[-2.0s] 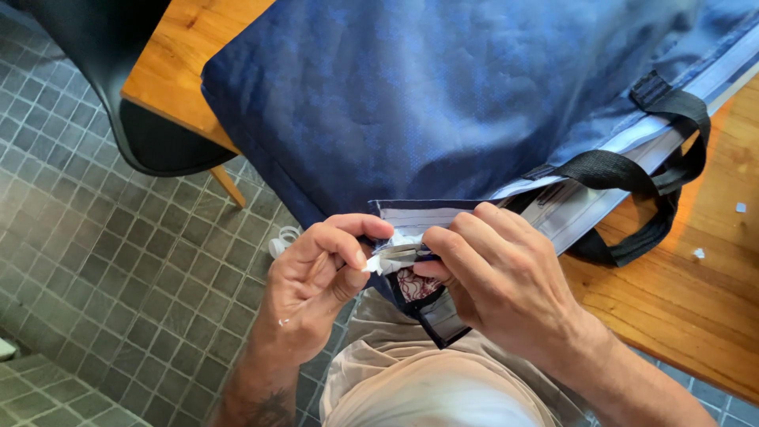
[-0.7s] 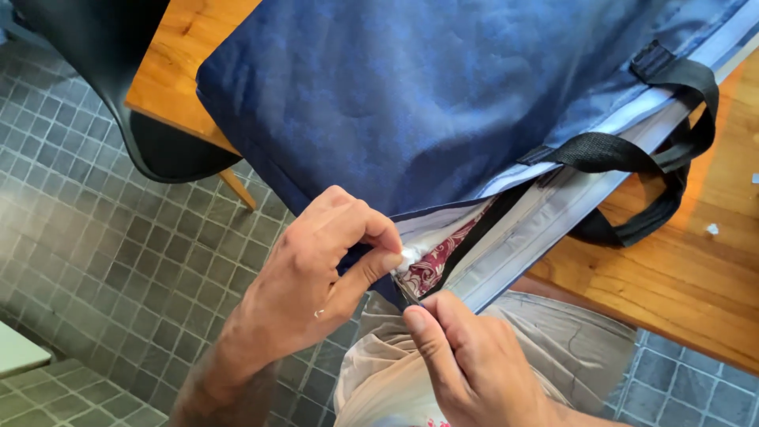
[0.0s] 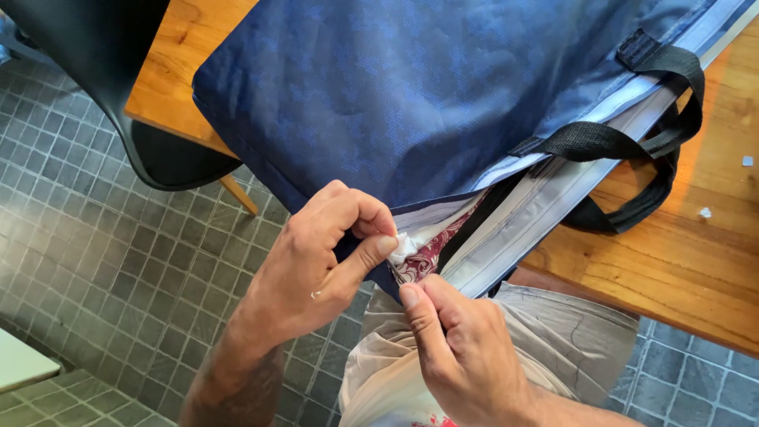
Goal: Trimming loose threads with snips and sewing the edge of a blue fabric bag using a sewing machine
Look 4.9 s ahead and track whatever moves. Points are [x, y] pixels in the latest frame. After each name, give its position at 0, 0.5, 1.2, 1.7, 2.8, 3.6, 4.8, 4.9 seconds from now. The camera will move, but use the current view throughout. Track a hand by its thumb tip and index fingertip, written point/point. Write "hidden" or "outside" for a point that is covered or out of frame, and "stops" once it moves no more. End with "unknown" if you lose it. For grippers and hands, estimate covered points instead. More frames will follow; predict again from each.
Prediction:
blue fabric bag with black handles: [445, 104] [448, 99] [443, 82] [431, 72] [375, 84] [364, 86] [426, 96] [432, 99]
blue-handled thread snips: [406, 283] [418, 236] [371, 178] [378, 206] [392, 228] [377, 241] [477, 278] [466, 293]
left hand: [394, 237]/[387, 240] [393, 274]/[350, 250] [365, 258]/[362, 245] [367, 256]/[356, 234] [348, 259]/[346, 256] [330, 276]/[340, 275] [396, 281]/[380, 267] [391, 271]/[378, 267]
right hand: [411, 293]/[434, 332] [408, 249]/[414, 233] [365, 197]/[383, 195] [364, 228]/[356, 206] [395, 248]/[398, 214] [395, 224]/[409, 234] [448, 262]/[437, 255] [482, 285]/[433, 258]

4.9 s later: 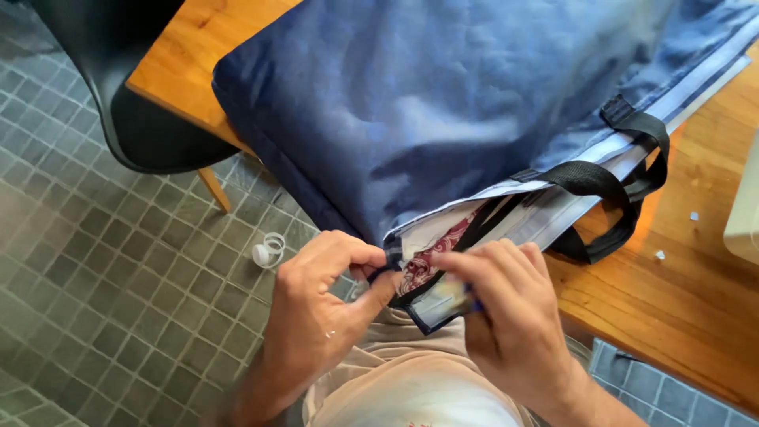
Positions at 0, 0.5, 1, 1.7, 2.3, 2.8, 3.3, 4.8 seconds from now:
blue fabric bag with black handles: [457, 119] [462, 101] [453, 100] [469, 98] [486, 108] [485, 113] [481, 105] [501, 109]
blue-handled thread snips: [465, 297] [454, 233] [392, 172] [498, 270] [669, 288] [512, 311] [475, 270] [506, 298]
left hand: [397, 270]/[385, 265] [375, 252]/[353, 220] [360, 245]/[351, 237] [415, 235]/[420, 232] [449, 245]/[452, 248] [438, 230]/[426, 241] [428, 221]/[414, 233] [459, 252]/[452, 240]
right hand: [479, 292]/[438, 261] [474, 231]/[429, 183] [412, 172]/[384, 157] [460, 229]/[459, 217] [643, 223]/[638, 236] [455, 327]/[493, 289] [476, 289]/[482, 275] [457, 279]/[459, 270]

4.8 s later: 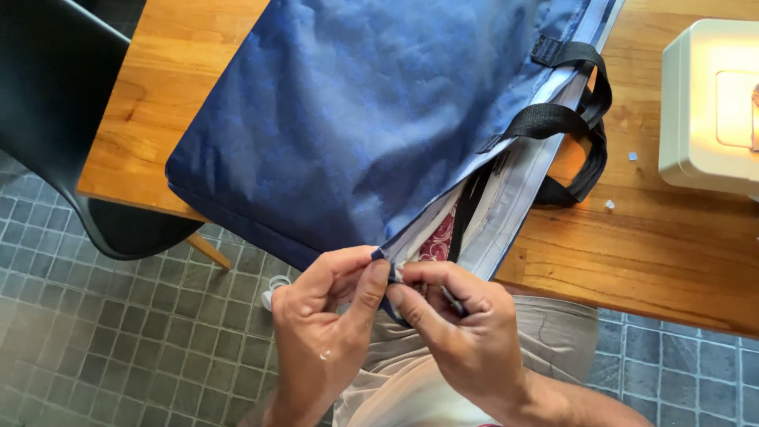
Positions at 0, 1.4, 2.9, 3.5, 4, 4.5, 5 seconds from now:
blue fabric bag with black handles: [385, 125] [387, 123] [392, 125] [391, 130] [385, 130] [379, 130] [400, 137]
blue-handled thread snips: [448, 299] [451, 270] [382, 250] [376, 224] [391, 233] [501, 328] [557, 331]
left hand: [385, 270]/[379, 259] [375, 266]/[345, 224] [392, 275]/[364, 234] [392, 270]/[379, 262] [381, 259]/[375, 252] [408, 293]/[403, 277] [503, 321]/[501, 310]
right hand: [397, 294]/[398, 283] [406, 280]/[376, 263] [411, 248]/[378, 246] [380, 232]/[375, 228] [408, 233]/[375, 236] [459, 307]/[457, 273] [498, 323]/[534, 369]

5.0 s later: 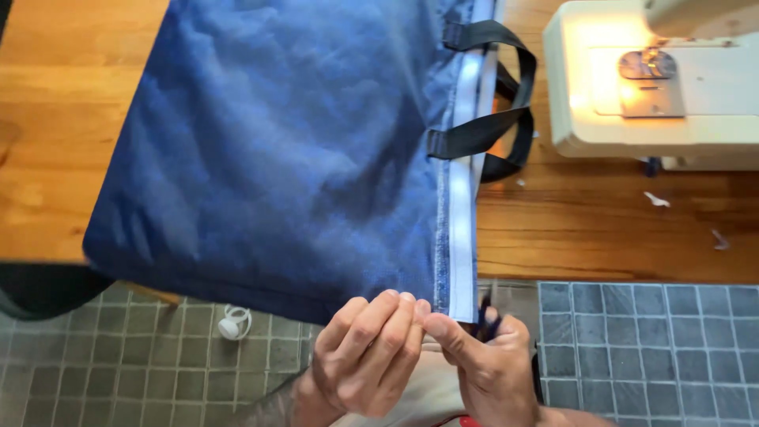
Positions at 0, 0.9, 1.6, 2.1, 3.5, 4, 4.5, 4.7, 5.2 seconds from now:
blue fabric bag with black handles: [302, 148] [352, 147] [378, 181] [432, 188] [448, 160] [451, 153] [455, 137] [457, 134] [471, 113]
blue-handled thread snips: [487, 314] [563, 304] [640, 202] outside [695, 102] [666, 124] [665, 113] [678, 105] [665, 125]
left hand: [422, 320]/[422, 308] [358, 65]/[325, 12] [611, 181]/[620, 123] [627, 148]/[575, 140] [604, 61]/[562, 87] [645, 95]/[595, 88] [617, 84]/[559, 92] [628, 88]/[568, 95] [646, 76]/[591, 89]
right hand: [433, 317]/[471, 355] [512, 294]/[533, 332] [601, 194]/[607, 199] [720, 128]/[713, 139] [673, 77]/[677, 84] [640, 108]/[650, 110] [642, 104]/[644, 119] [665, 92]/[662, 111] [592, 179]/[668, 88]

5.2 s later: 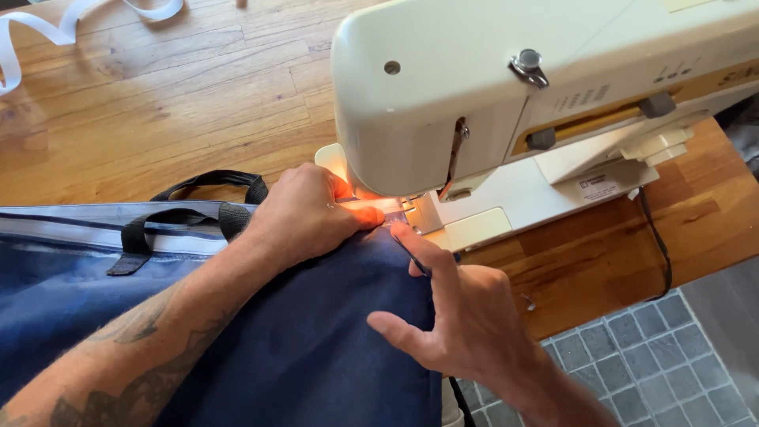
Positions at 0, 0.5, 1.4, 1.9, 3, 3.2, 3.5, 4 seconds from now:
blue fabric bag with black handles: [225, 320] [215, 336] [198, 333] [199, 330] [211, 329] [198, 340] [176, 343] [180, 350]
blue-handled thread snips: [415, 257] [378, 273] [377, 283] [378, 288] [473, 303] [457, 292] [468, 332] [460, 278]
left hand: [390, 214]/[351, 236] [339, 225]/[295, 248] [379, 203]/[361, 198] [331, 175]/[337, 186] [340, 261]/[334, 240] [348, 304]/[341, 305] [341, 340]/[330, 343] [351, 297]/[352, 288]
right hand: [375, 321]/[403, 228] [354, 305]/[378, 267] [351, 305]/[380, 286] [349, 306]/[379, 290] [399, 304]/[444, 307] [379, 294]/[381, 266] [396, 308]/[449, 328] [386, 307]/[432, 296]

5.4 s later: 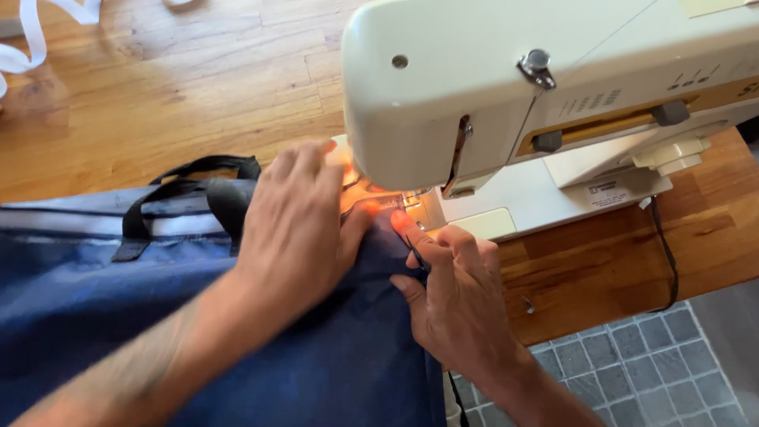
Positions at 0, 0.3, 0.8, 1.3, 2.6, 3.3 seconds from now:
blue fabric bag with black handles: [225, 320] [227, 309] [228, 313] [227, 313] [207, 307] [202, 336]
blue-handled thread snips: [417, 254] [416, 258] [434, 263] [515, 178] hidden hidden
left hand: [368, 211]/[339, 175] [370, 247]/[381, 215] [404, 250]/[399, 205] [398, 257]/[403, 212] [395, 250]/[392, 194] [394, 257]/[397, 208]
right hand: [395, 275]/[401, 224] [395, 274]/[401, 227] [405, 264]/[420, 228] [510, 172]/[517, 189] [486, 159]/[493, 154] [453, 160]/[498, 169]

